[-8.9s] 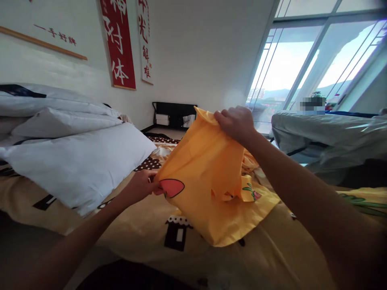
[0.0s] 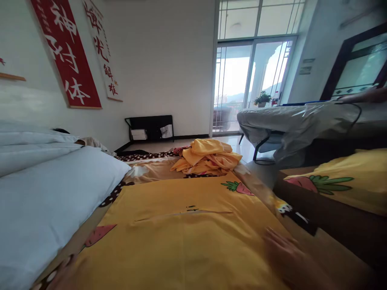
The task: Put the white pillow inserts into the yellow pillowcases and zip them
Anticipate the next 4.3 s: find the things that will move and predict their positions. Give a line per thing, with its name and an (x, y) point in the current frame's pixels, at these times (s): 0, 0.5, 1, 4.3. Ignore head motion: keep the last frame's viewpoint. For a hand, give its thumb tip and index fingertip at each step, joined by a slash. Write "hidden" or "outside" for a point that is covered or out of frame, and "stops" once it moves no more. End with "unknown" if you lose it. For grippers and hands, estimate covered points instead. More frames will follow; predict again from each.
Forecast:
yellow rabbit and carrot pillowcase: (181, 230) (183, 248) (198, 232) hidden
white pillow insert: (51, 205) (51, 205) (51, 205) (160, 174)
left hand: (124, 231)/(122, 219) (169, 230)/(171, 220) (178, 206)/(181, 199) (63, 248)/(60, 186)
right hand: (263, 250)/(251, 232) (184, 235)/(180, 223) (177, 236)/(175, 237) unknown

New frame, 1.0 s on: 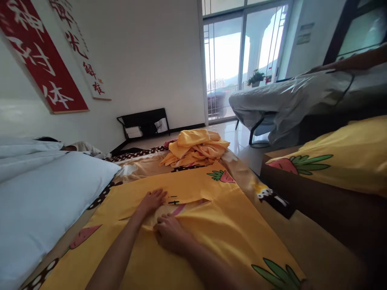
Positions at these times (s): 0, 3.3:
white pillow insert: (48, 205) (146, 172)
left hand: (163, 201)/(167, 194) outside

